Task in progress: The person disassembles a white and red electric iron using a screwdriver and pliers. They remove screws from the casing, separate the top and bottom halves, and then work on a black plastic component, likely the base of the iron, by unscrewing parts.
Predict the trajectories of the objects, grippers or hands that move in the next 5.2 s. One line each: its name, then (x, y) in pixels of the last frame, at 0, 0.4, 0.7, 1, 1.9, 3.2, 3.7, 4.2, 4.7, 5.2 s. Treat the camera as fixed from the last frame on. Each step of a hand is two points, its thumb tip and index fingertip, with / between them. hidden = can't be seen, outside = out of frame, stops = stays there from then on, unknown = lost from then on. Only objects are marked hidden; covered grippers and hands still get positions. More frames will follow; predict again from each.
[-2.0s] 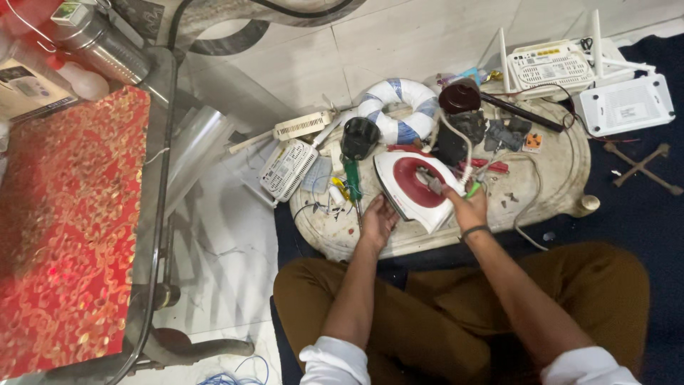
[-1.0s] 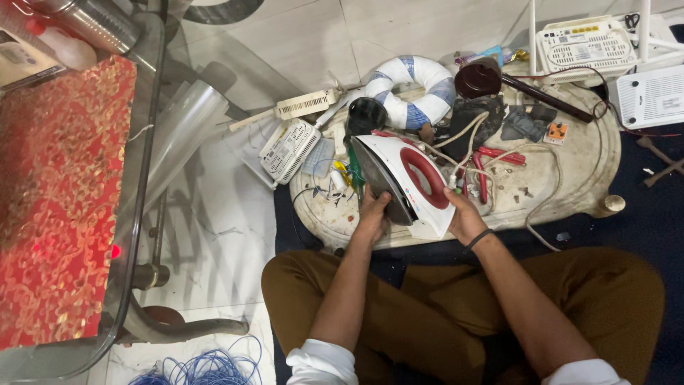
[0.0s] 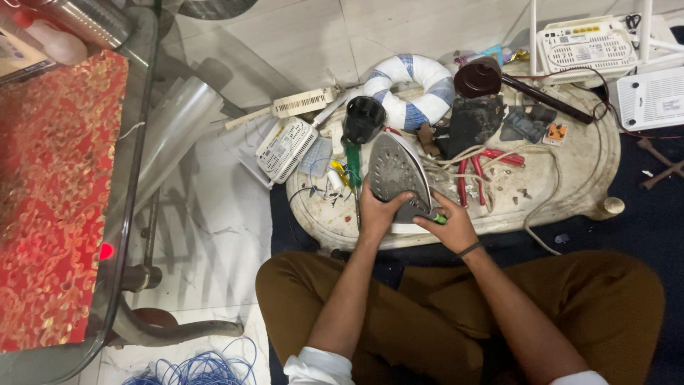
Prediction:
white and red electric iron: (401, 180) (404, 181) (405, 182) (405, 182) (383, 186) (406, 184) (408, 185) (410, 188) (410, 181) (406, 181)
small light-green-handled screwdriver: (433, 216) (438, 208) (440, 207) (443, 204) (445, 198) (444, 202) (445, 201) (446, 200) (442, 191) (438, 195)
left hand: (411, 195)/(385, 174) (406, 194)/(390, 171) (412, 200)/(394, 173) (413, 198)/(395, 174) (371, 177)/(374, 177) (415, 202)/(383, 160) (420, 212)/(381, 167) (413, 219)/(389, 173) (407, 212)/(397, 169) (389, 205)/(380, 168)
right hand: (417, 222)/(426, 188) (424, 216)/(426, 194) (426, 216)/(428, 192) (426, 217)/(430, 189) (438, 202)/(439, 216) (428, 208)/(437, 215) (429, 210)/(435, 206) (437, 206)/(438, 187) (439, 200)/(441, 178) (436, 203)/(439, 186)

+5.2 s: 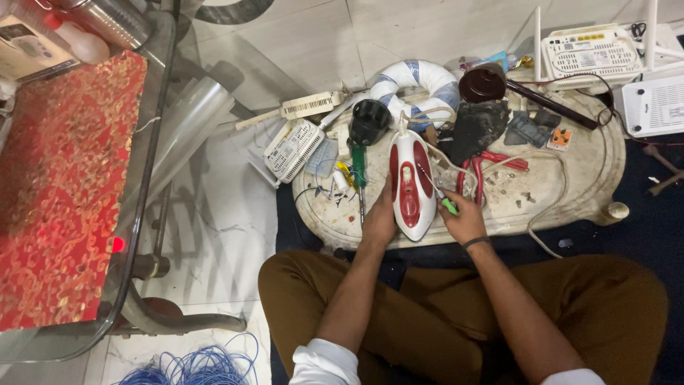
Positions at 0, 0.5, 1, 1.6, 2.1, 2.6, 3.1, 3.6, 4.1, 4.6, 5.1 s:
small light-green-handled screwdriver: (444, 199) (447, 196) (443, 195) (429, 203) (432, 204) (429, 201) (429, 200) (427, 205) (431, 199) (426, 198) (424, 199)
left hand: (395, 207)/(387, 171) (397, 204)/(393, 172) (411, 227)/(409, 183) (412, 227)/(411, 191) (428, 237)/(406, 179) (421, 232)/(402, 179) (424, 233)/(405, 182) (422, 233)/(404, 181) (420, 233)/(400, 181) (417, 233)/(403, 182) (419, 230)/(408, 179)
right hand: (441, 207)/(444, 190) (439, 203)/(439, 190) (430, 202)/(431, 197) (414, 236)/(420, 200) (424, 224)/(422, 197) (421, 224)/(421, 199) (416, 221)/(421, 200) (418, 223)/(423, 194) (418, 219)/(419, 204) (413, 217)/(423, 195) (415, 219)/(418, 191)

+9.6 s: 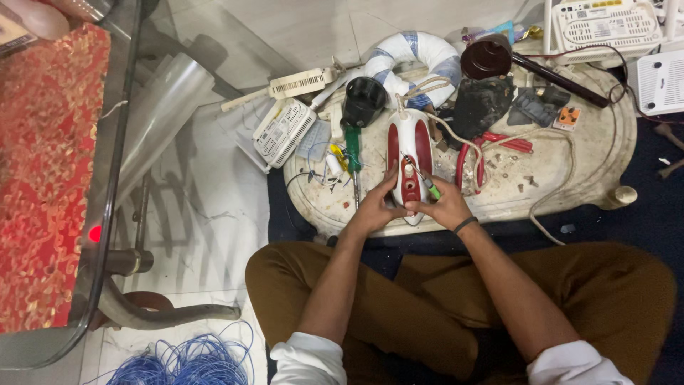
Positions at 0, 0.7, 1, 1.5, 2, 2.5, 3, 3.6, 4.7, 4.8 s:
small light-green-handled screwdriver: (429, 184) (427, 184) (428, 178) (429, 181) (446, 181) (447, 180) (421, 182) (423, 175) (455, 164) (463, 154)
left hand: (414, 217)/(403, 166) (412, 213)/(401, 165) (413, 209)/(397, 159) (411, 202)/(394, 157) (409, 194)/(388, 154) (405, 187)/(383, 158) (406, 164)/(412, 159) (365, 161)/(352, 142) (424, 176)/(425, 164) (403, 173)/(396, 153)
right hand: (407, 207)/(418, 172) (406, 208)/(420, 167) (408, 201)/(425, 164) (412, 196)/(428, 167) (439, 188)/(448, 177) (439, 188)/(439, 179) (414, 197)/(417, 167) (422, 183)/(424, 164) (444, 166)/(440, 155) (453, 156)/(447, 151)

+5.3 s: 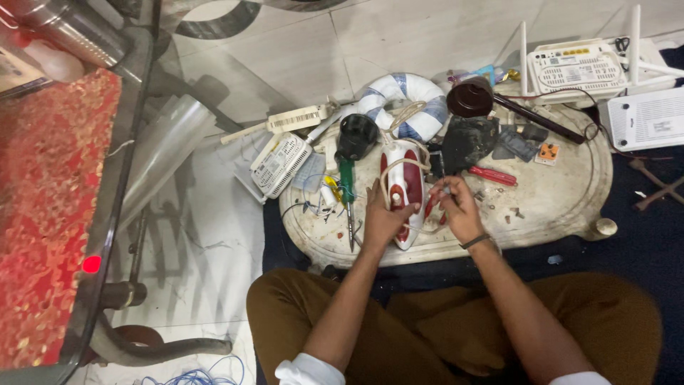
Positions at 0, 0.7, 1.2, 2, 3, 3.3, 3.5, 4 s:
white and red electric iron: (403, 190) (416, 197) stops
small light-green-handled screwdriver: (446, 189) (429, 207) stops
left hand: (416, 206)/(394, 177) (402, 216)/(401, 200) (406, 213)/(396, 183) stops
right hand: (441, 193)/(439, 183) (416, 209)/(422, 191) stops

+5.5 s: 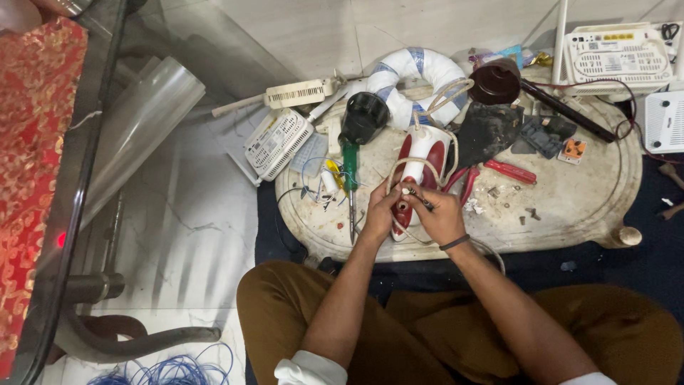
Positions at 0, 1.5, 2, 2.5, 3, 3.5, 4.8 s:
white and red electric iron: (419, 176) (418, 176) (417, 176) (418, 175) (418, 174) (413, 179) (397, 186)
small light-green-handled screwdriver: (422, 200) (424, 198) (423, 197) (423, 198) (425, 197) (440, 191) (449, 180)
left hand: (399, 186)/(407, 174) (399, 185)/(406, 173) (399, 184)/(408, 176) (399, 185)/(407, 171) (396, 180)/(405, 169) (359, 165)/(365, 149) (369, 196)/(386, 179)
right hand: (407, 198)/(407, 186) (405, 197)/(408, 187) (407, 195)/(405, 183) (407, 194)/(408, 181) (407, 197)/(410, 175) (416, 191)/(444, 153) (417, 205)/(449, 146)

